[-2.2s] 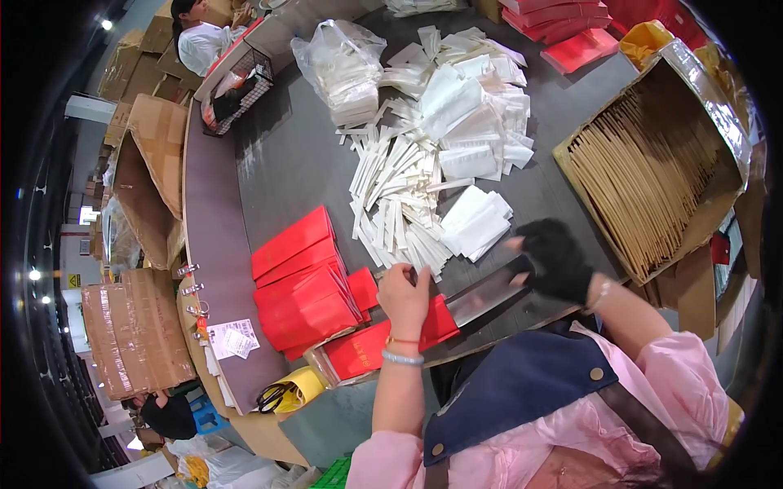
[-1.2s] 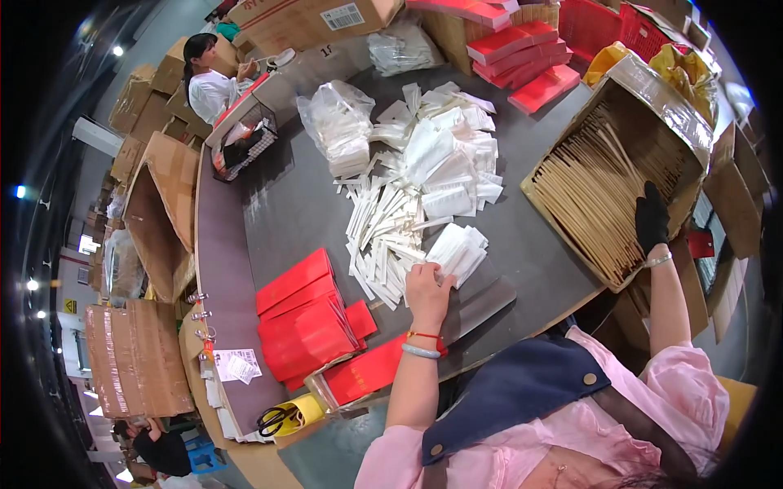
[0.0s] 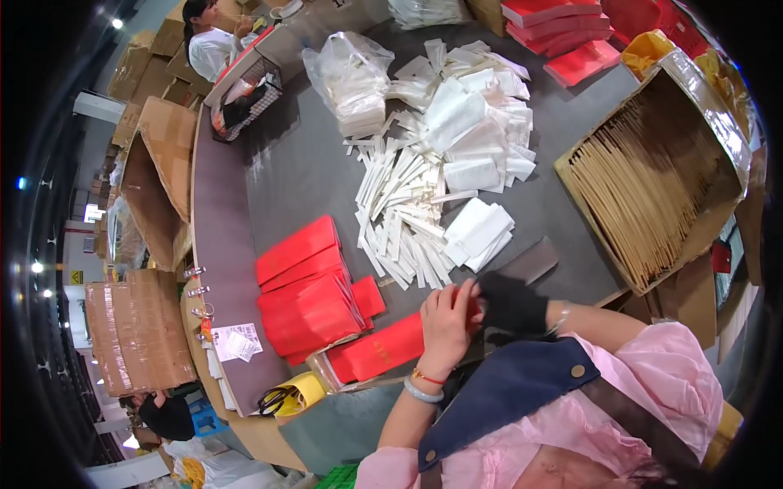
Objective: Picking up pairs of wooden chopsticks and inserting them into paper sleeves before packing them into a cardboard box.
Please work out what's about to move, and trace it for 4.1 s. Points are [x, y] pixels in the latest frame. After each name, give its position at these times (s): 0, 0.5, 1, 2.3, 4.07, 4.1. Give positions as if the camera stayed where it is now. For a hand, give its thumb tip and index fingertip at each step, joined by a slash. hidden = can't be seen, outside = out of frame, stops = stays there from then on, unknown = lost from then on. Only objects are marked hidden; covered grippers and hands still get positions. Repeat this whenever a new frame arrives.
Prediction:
curved metal guide tray: [526, 265] [514, 281] [515, 296] [507, 293] stops
red paper sleeve: [391, 344] [312, 310] stops
red paper sleeve: hidden [409, 338] [385, 348] stops
folded white napkin: hidden hidden hidden [467, 230] [500, 256] [501, 256]
left hand: [472, 315]/[471, 286] [410, 317]/[384, 294] [460, 321]/[415, 300] [474, 254]/[461, 243] [487, 272]/[482, 270] [488, 272]/[481, 271]
right hand: [476, 321]/[474, 296] [528, 301]/[526, 262] [526, 316]/[522, 277] [663, 198]/[667, 188] [565, 250]/[560, 239] [566, 250]/[561, 239]

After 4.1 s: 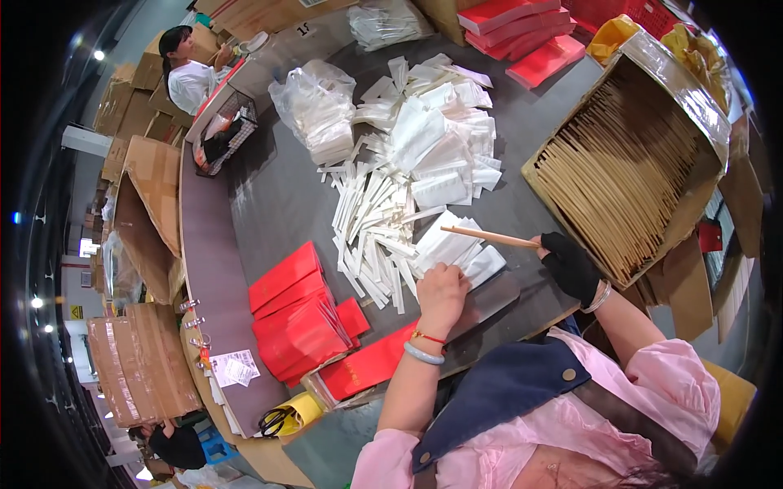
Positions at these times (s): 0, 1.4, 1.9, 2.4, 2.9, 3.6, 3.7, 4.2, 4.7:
curved metal guide tray: [489, 300] [489, 300] [489, 300] [491, 285] [479, 314] [474, 316] [459, 316] [473, 311] [473, 311]
red paper sleeve: [374, 361] [369, 365] [377, 361] [284, 303] [276, 300] stops
red paper sleeve: hidden hidden hidden [390, 357] [368, 367] stops
pair of wooden chopsticks: [492, 236] [500, 304] hidden hidden hidden hidden hidden hidden hidden
folded white napkin: [477, 265] [484, 305] hidden hidden hidden hidden hidden hidden hidden
left hand: [466, 282]/[459, 282] [447, 348]/[428, 320] [460, 329]/[449, 301] [346, 322]/[339, 309] [437, 335]/[392, 317] [439, 333]/[392, 313] [436, 331]/[397, 310] [407, 297]/[402, 301] [441, 264]/[429, 255]
right hand: [540, 253]/[535, 243] [541, 288]/[532, 281] [462, 337]/[454, 314] [504, 304]/[498, 266] [492, 329]/[484, 295] [486, 335]/[476, 301] [459, 345]/[448, 309] [624, 201]/[631, 182] [646, 201]/[649, 188]

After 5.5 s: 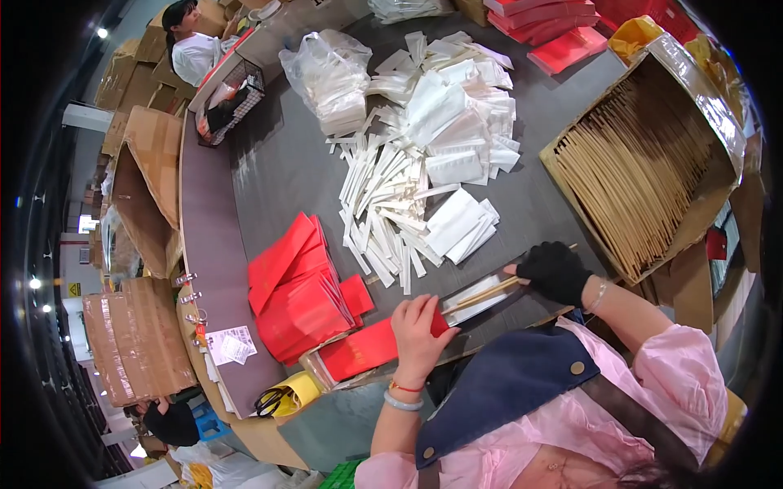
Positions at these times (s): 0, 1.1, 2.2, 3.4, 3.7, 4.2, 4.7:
curved metal guide tray: [477, 301] [497, 273] [478, 292] [478, 292] [478, 292] [482, 290] [497, 278]
red paper sleeve: [376, 346] [280, 246] [280, 246] [280, 246] [280, 246] [280, 246] hidden
red paper sleeve: hidden [361, 349] [361, 349] [371, 344] [378, 342] [384, 341] [285, 256]
left hand: [453, 331]/[435, 299] [414, 310]/[386, 293] [409, 277]/[402, 281] [459, 318]/[441, 293] [460, 322]/[441, 287] [452, 322]/[459, 297] [444, 313]/[397, 292]
right hand: [524, 285]/[517, 274] [509, 293]/[508, 252] [622, 200]/[631, 177] [526, 275]/[514, 264] [504, 276]/[501, 266] [498, 301]/[486, 265] [513, 294]/[510, 256]

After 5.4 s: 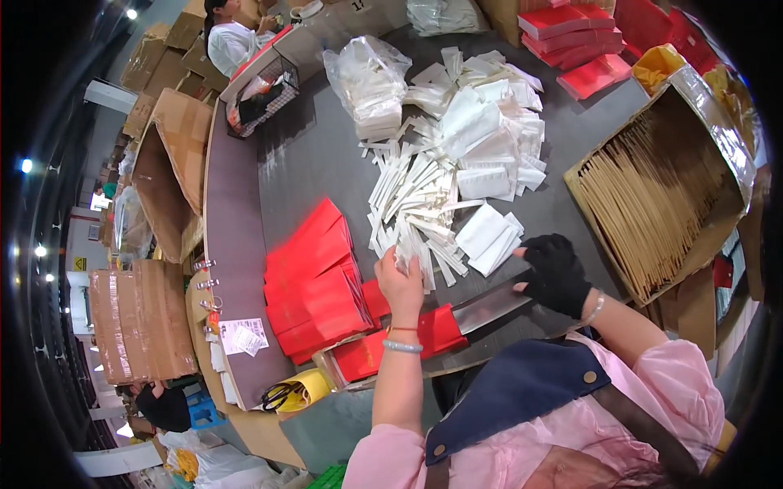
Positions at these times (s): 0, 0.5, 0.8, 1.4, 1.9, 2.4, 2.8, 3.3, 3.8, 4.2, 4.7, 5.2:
curved metal guide tray: [492, 306] [503, 300] [503, 300] [503, 300] [503, 300] [503, 300] [503, 300] [518, 272] [519, 298] [486, 310] [507, 300] [507, 300]
red paper sleeve: [384, 347] [384, 347] [384, 347] [384, 347] [384, 347] [387, 349] [403, 342] [312, 262] stops
red paper sleeve: hidden hidden hidden hidden hidden hidden hidden [414, 339] [388, 346] stops
pair of wooden chopsticks: hidden hidden hidden hidden [539, 244] [504, 297] [485, 304] hidden hidden hidden hidden hidden
folded white napkin: hidden hidden [478, 229] [477, 231] [484, 264] [488, 307] hidden hidden hidden hidden hidden hidden
left hand: [417, 259]/[393, 249] [412, 245]/[408, 248] [472, 250]/[460, 239] [476, 255]/[465, 240] [471, 278]/[463, 271] [464, 338]/[448, 305] [479, 322]/[471, 287] [393, 309]/[395, 293] [461, 320]/[419, 297] [460, 289]/[437, 279] [453, 267]/[446, 269] [472, 255]/[458, 243]
right hand: [521, 288]/[520, 253] [589, 252]/[595, 222] [640, 228]/[650, 209] [666, 230]/[671, 218] [593, 257]/[589, 246] [551, 288]/[541, 277] [490, 314]/[487, 299] [530, 297]/[533, 260] [532, 313]/[528, 276] [499, 321]/[492, 281] [666, 226]/[673, 214] [668, 224]/[671, 213]

